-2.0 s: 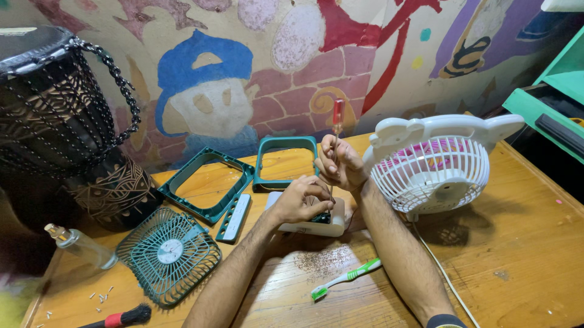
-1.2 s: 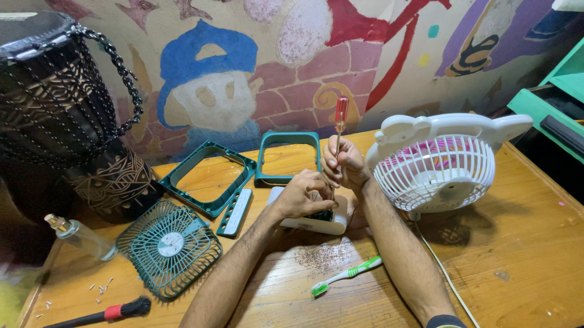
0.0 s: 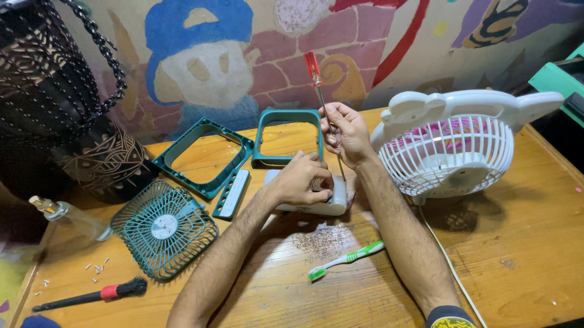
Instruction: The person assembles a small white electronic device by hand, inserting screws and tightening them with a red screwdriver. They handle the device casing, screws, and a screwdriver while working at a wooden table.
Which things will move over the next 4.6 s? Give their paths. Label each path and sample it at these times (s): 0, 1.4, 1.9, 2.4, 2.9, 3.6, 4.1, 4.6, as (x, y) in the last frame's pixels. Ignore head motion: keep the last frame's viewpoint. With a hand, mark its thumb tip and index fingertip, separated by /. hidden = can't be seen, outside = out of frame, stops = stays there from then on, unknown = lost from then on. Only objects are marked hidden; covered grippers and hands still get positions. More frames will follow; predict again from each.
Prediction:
red-handled screwdriver: (325, 109) (218, 173) (105, 231) (59, 253) (59, 249) (70, 238) (143, 170) (289, 132)
white device casing with green button strip: (310, 194) (285, 196) (285, 196) (285, 196) (285, 196) (285, 196) (285, 196) (301, 203)
left hand: (327, 197)/(326, 190) (209, 212)/(201, 210) (27, 280)/(18, 280) (15, 288)/(15, 285) (21, 283)/(26, 279) (45, 275)/(42, 271) (158, 254)/(155, 247) (275, 223)/(272, 216)
right hand: (333, 106)/(324, 113) (230, 182)/(229, 180) (114, 239)/(124, 232) (71, 257)/(79, 246) (70, 251)/(78, 240) (77, 242)/(83, 231) (144, 179)/(143, 175) (279, 119)/(275, 106)

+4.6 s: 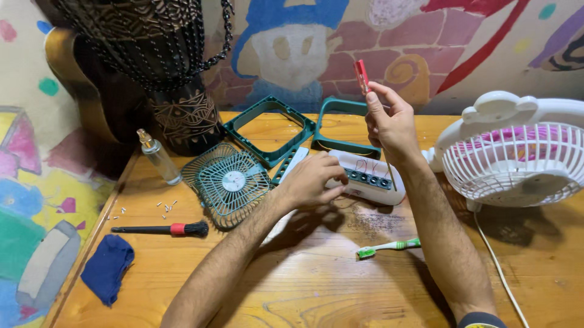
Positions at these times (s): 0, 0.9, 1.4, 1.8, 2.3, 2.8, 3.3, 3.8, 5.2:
red-handled screwdriver: (373, 109) (410, 103) (412, 102) (407, 103) (409, 106) (409, 104) (410, 101) (405, 105) (406, 110)
left hand: (342, 190)/(340, 184) (373, 173)/(374, 170) (373, 175)/(371, 170) (380, 170)/(378, 166) (384, 163)/(384, 164) (383, 164)/(384, 167) (381, 165)/(382, 168) (380, 170)/(378, 171) (381, 173)/(381, 174)
right hand: (369, 96)/(364, 85) (425, 85)/(414, 79) (429, 87)/(410, 81) (424, 91)/(401, 91) (420, 91)/(415, 81) (428, 88)/(407, 90) (439, 90)/(407, 83) (426, 89)/(399, 102) (425, 99)/(398, 102)

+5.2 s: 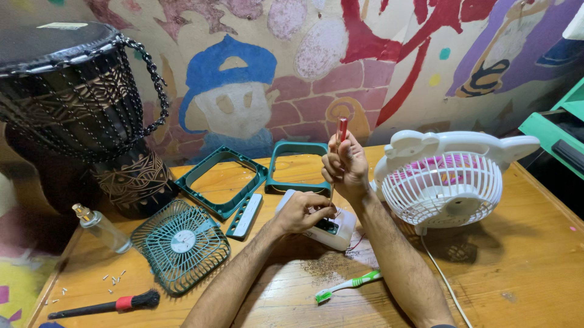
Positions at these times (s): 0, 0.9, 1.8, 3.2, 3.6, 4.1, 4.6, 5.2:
right hand: (353, 143)/(332, 145) (350, 137)/(334, 157) (355, 137)/(333, 154) (359, 136)/(335, 147) (350, 144)/(335, 142) (356, 134)/(331, 151) (348, 145)/(342, 143) (341, 159)/(334, 158)

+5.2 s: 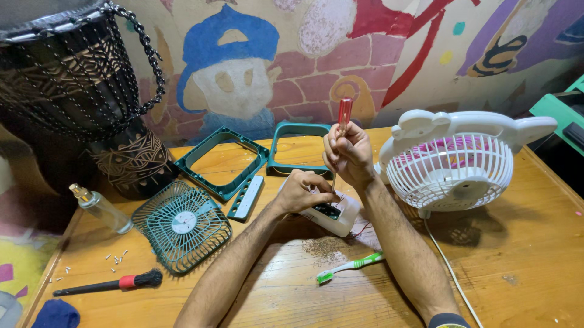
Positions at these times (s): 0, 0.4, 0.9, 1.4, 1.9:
red-handled screwdriver: (340, 137) (339, 137) (342, 133) (338, 130) (350, 125)
left hand: (334, 199)/(333, 196) (338, 201)/(326, 196) (328, 209)/(332, 200) (328, 207)/(330, 202) (334, 207)/(329, 199)
right hand: (346, 140)/(338, 139) (349, 131)/(337, 144) (357, 126)/(335, 132) (351, 123)/(335, 136) (362, 115)/(345, 127)

